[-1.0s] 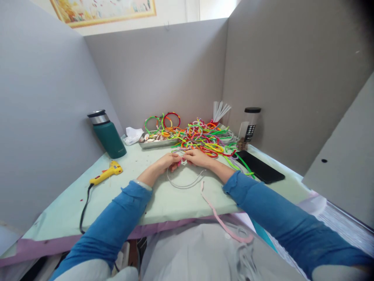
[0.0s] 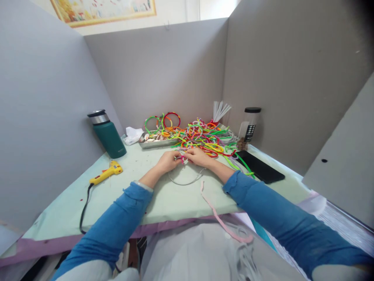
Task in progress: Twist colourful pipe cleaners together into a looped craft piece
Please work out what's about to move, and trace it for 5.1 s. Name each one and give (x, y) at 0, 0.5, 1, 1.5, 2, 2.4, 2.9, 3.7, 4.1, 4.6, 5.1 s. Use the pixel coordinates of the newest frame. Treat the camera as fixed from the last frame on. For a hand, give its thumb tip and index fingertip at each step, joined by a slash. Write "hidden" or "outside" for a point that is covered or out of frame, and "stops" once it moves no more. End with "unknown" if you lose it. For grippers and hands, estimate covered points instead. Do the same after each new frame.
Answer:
left hand: (182, 161)/(183, 160) (184, 157)/(182, 163) (184, 156)/(182, 162) (182, 156)/(182, 161) (178, 151)/(177, 153) (180, 154)/(183, 153) (181, 156)/(183, 155) (183, 157)/(181, 161) (184, 158)/(180, 163) (185, 158)/(181, 163) (184, 163)/(183, 162)

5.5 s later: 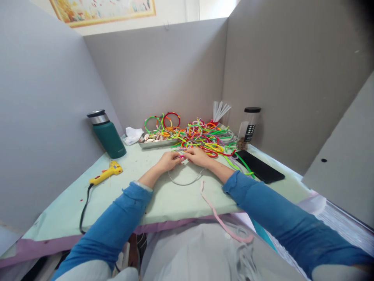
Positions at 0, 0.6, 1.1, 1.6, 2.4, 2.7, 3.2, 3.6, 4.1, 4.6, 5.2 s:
left hand: (185, 159)/(182, 164) (184, 156)/(182, 162) (183, 155)/(182, 163) (184, 154)/(182, 163) (183, 153)/(181, 160) (183, 154)/(179, 160) (182, 153)/(179, 154) (180, 153)/(181, 153) (180, 153)/(182, 150) (179, 154)/(182, 152) (181, 156)/(181, 156)

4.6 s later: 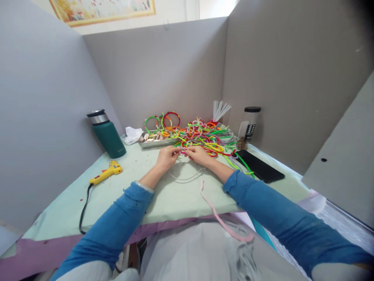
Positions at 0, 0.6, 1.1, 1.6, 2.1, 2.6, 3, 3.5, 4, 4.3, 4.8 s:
left hand: (179, 153)/(182, 151) (181, 155)/(181, 156) (182, 156)/(180, 160) (183, 154)/(181, 160) (182, 155)/(179, 160) (183, 154)/(180, 159) (182, 156)/(178, 161) (180, 149)/(181, 158) (184, 155)/(180, 161) stops
right hand: (185, 152)/(186, 158) (185, 153)/(186, 159) (184, 154)/(185, 160) (183, 154)/(185, 160) (183, 154)/(184, 161) (184, 154)/(187, 160) (183, 155)/(185, 162) (184, 154)/(186, 160) (183, 156)/(186, 162) (183, 156)/(186, 162) (199, 136)/(197, 141)

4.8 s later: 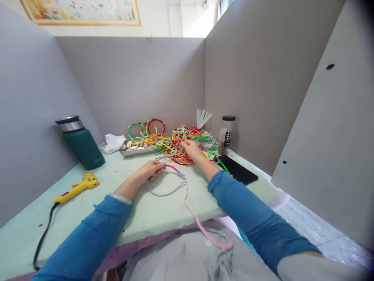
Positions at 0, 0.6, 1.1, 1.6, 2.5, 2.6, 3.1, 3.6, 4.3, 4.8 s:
right hand: (182, 143)/(180, 148) (176, 153)/(178, 157) (167, 165)/(168, 170) (168, 165)/(170, 169) (167, 165)/(170, 170) (167, 166)/(171, 170) (167, 164)/(172, 170) (168, 163)/(173, 169) (174, 155)/(171, 151) (182, 141)/(177, 145)

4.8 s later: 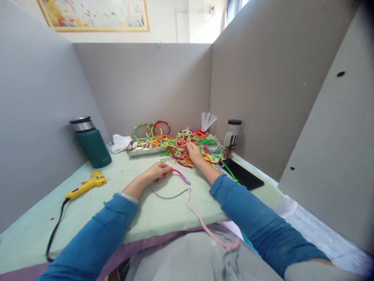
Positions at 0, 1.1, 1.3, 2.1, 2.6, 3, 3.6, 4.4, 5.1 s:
right hand: (188, 144)/(183, 147) (183, 158)/(178, 158) (182, 160)/(179, 161) (191, 157)/(190, 157) (174, 167)/(176, 171) (174, 167)/(176, 171) (177, 168)/(176, 168) (189, 145)/(190, 147) (196, 145)/(196, 147)

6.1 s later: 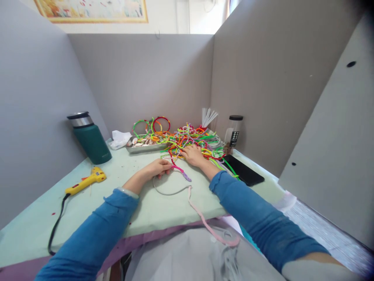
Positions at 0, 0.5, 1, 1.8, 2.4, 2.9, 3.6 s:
lavender pipe cleaner: hidden hidden hidden (190, 141) (180, 137) (175, 163) (176, 156)
right hand: (181, 152)/(183, 153) (191, 141)/(188, 144) (187, 147)/(184, 147) (196, 143)/(193, 142) (189, 145)/(183, 143) (176, 158)/(172, 158) (179, 151)/(175, 151)

